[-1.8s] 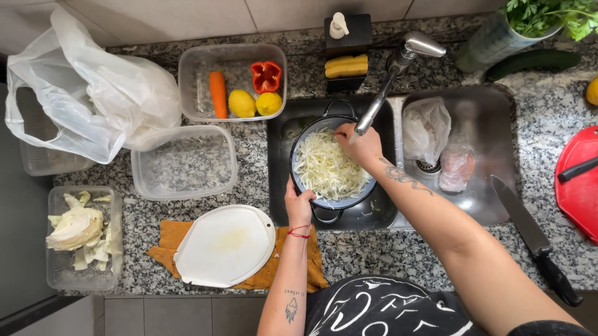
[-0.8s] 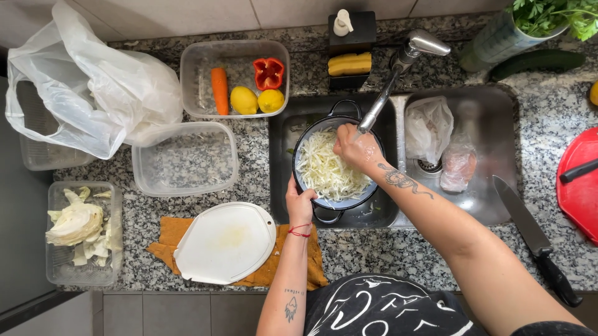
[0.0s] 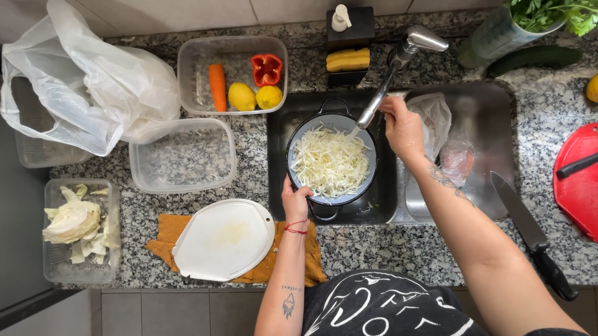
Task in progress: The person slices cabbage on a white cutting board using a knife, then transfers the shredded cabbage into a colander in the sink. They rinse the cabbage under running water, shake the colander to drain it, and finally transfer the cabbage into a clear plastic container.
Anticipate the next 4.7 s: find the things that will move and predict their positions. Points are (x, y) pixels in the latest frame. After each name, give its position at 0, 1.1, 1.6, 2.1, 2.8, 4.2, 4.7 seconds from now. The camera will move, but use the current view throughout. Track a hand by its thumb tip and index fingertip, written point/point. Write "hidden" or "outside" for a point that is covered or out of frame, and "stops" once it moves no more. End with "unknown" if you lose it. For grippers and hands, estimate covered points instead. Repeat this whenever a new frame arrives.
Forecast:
blue enamel colander: (332, 159) (336, 158) (336, 158) (333, 158) (344, 155) (334, 152) (331, 158)
left hand: (311, 193)/(292, 170) (311, 189)/(293, 166) (312, 189)/(294, 167) (310, 190)/(293, 169) (320, 183)/(304, 161) (314, 185)/(301, 167) (313, 189)/(299, 170)
right hand: (388, 114)/(383, 105) (332, 173)/(335, 168) (332, 169)/(338, 164) (393, 118)/(386, 106) (326, 142)/(327, 125) (380, 122)/(371, 109) (347, 105)/(320, 110)

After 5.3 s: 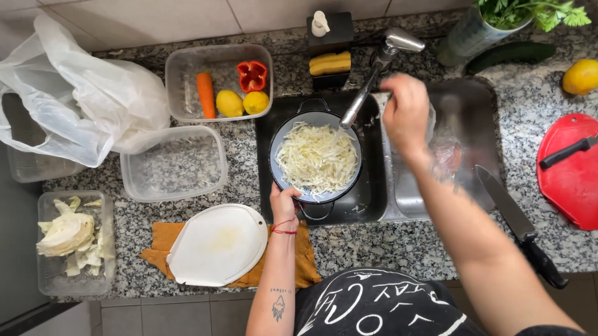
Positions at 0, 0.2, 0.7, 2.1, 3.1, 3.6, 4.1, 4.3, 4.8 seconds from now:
blue enamel colander: (316, 157) (309, 161) (302, 162) (323, 167) (340, 164) (346, 167) (347, 164) (359, 154) (339, 165)
shredded cabbage: (317, 159) (310, 162) (303, 159) (321, 166) (338, 165) (343, 174) (341, 168) (346, 159) (324, 172)
left hand: (299, 192)/(286, 176) (292, 198)/(282, 180) (285, 195)/(276, 179) (303, 201)/(284, 177) (287, 195)/(273, 180) (284, 176)/(279, 161) (258, 147)/(265, 136) (251, 145)/(255, 132) (278, 137)/(281, 128)
right hand: (399, 97)/(380, 86) (409, 86)/(404, 46) (355, 151)/(354, 153) (361, 168)/(358, 169) (364, 199)/(366, 190) (378, 198)/(384, 174) (371, 200)/(400, 175) (381, 197)/(396, 172) (366, 203)/(382, 176)

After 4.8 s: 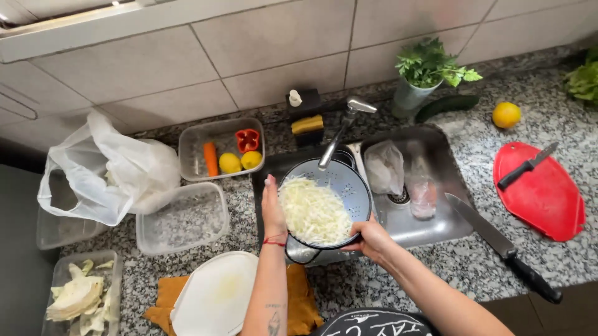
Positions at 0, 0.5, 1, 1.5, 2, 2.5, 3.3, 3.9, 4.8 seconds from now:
blue enamel colander: (325, 203) (338, 194) (332, 197) (320, 212) (323, 208) (312, 219) (331, 217) (332, 227) (285, 236)
shredded cabbage: (313, 211) (326, 200) (317, 205) (311, 215) (319, 212) (306, 218) (320, 221) (331, 231) (286, 241)
left hand: (268, 180)/(271, 175) (242, 187)/(248, 180) (279, 184)/(284, 177) (277, 206)/(274, 189) (272, 205)/(262, 188) (335, 226)/(340, 201) (345, 211)/(350, 219) (288, 231)/(259, 206) (254, 239)/(228, 223)
right hand: (352, 233)/(364, 210) (360, 226)/(378, 203) (354, 234)/(362, 214) (344, 244)/(345, 230) (348, 237)/(358, 212) (343, 243)/(350, 211) (359, 246)/(361, 229) (369, 257)/(374, 250) (298, 280)/(311, 286)

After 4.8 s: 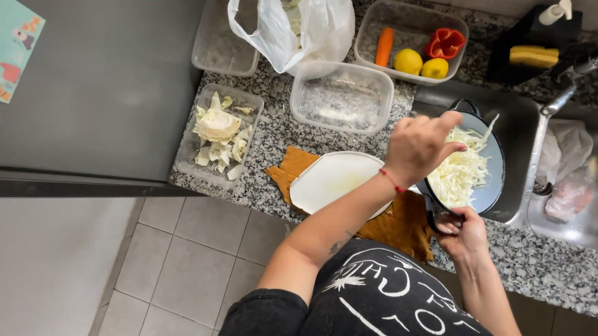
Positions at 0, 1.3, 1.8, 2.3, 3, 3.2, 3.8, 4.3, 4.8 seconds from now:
blue enamel colander: (460, 164) (462, 156) (473, 167) (473, 163) (490, 161) (518, 168) outside outside outside
shredded cabbage: (457, 170) (453, 157) (464, 167) (463, 163) (481, 160) (508, 169) outside outside outside
clear ribbed plastic container: (227, 35) (227, 28) (227, 26) (228, 35) (150, 38) (206, 112) (365, 190) (353, 184) (378, 180)
left hand: (468, 151)/(457, 120) (257, 68)/(256, 71) (250, 58)/(248, 59) (234, 55)/(232, 55) (132, 100)/(141, 121) (226, 195)/(214, 196) (379, 220)/(361, 201) (327, 178)/(312, 177) (354, 203)/(347, 184)
right hand: (451, 211)/(466, 223) (462, 200)/(478, 209) (469, 211)/(487, 221) (468, 204)/(486, 217) (488, 205)/(495, 208) (516, 215)/(533, 225) outside outside outside

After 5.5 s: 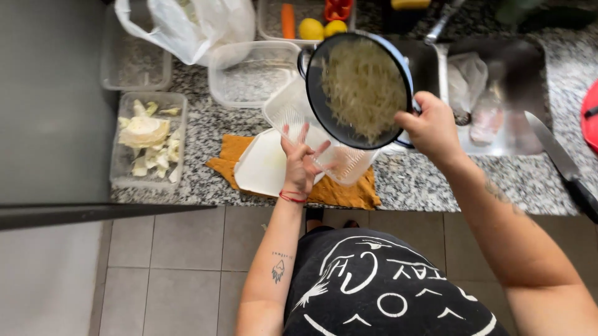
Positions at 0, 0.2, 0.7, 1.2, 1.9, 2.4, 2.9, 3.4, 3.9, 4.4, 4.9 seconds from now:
blue enamel colander: (360, 91) (339, 109) (316, 134) (296, 123) (288, 117) (297, 112) (297, 108) (316, 100) (322, 92) (304, 93) (307, 90)
shredded cabbage: (362, 89) (338, 109) (312, 137) (294, 143) (285, 153) (291, 155) (292, 156) (297, 155) stops
clear ribbed plastic container: (322, 131) (305, 146) (286, 154) (298, 162) (301, 156) stops
left hand: (313, 154)/(288, 127) (304, 168)/(276, 145) (291, 170)/(262, 164) (287, 180)/(280, 195) (327, 120)/(310, 106) (325, 148)/(319, 128) (330, 151)/(319, 127) (327, 168)/(316, 140) (333, 165)/(330, 143) (327, 70)/(304, 58) (338, 101)/(345, 90)
right hand: (393, 115)/(407, 118) (372, 129)/(385, 132) (351, 150)/(366, 150) (329, 139)/(348, 139) (323, 141)/(341, 134) (332, 140)/(353, 126) (332, 134)/(355, 125) (343, 130)/(376, 118) (360, 121)/(387, 110) (352, 108)/(370, 101) (345, 101)/(373, 99)

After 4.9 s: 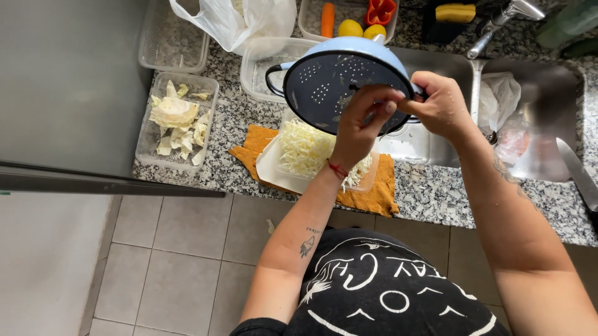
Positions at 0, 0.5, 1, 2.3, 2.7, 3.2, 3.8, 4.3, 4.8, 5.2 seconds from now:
blue enamel colander: (349, 87) (342, 94) (342, 91) (339, 87) (333, 92) (334, 92) (375, 81) (433, 116) (402, 109) (404, 102)
left hand: (384, 101)/(393, 90) (337, 86)/(324, 66) (361, 87)/(360, 80) (352, 111)/(353, 101) (371, 130)/(369, 127) (352, 131)/(352, 125) (344, 149)/(344, 146) (360, 161)/(363, 152) (361, 142)/(364, 123) (331, 141)/(337, 132)
right hand: (386, 102)/(415, 103) (380, 105)/(405, 105) (408, 98)/(391, 93) (382, 104)/(408, 108) (375, 110)/(404, 113) (371, 111)/(403, 115) (417, 99)/(443, 110) (473, 115)/(476, 141) (415, 136)/(412, 147) (423, 125)/(431, 121)

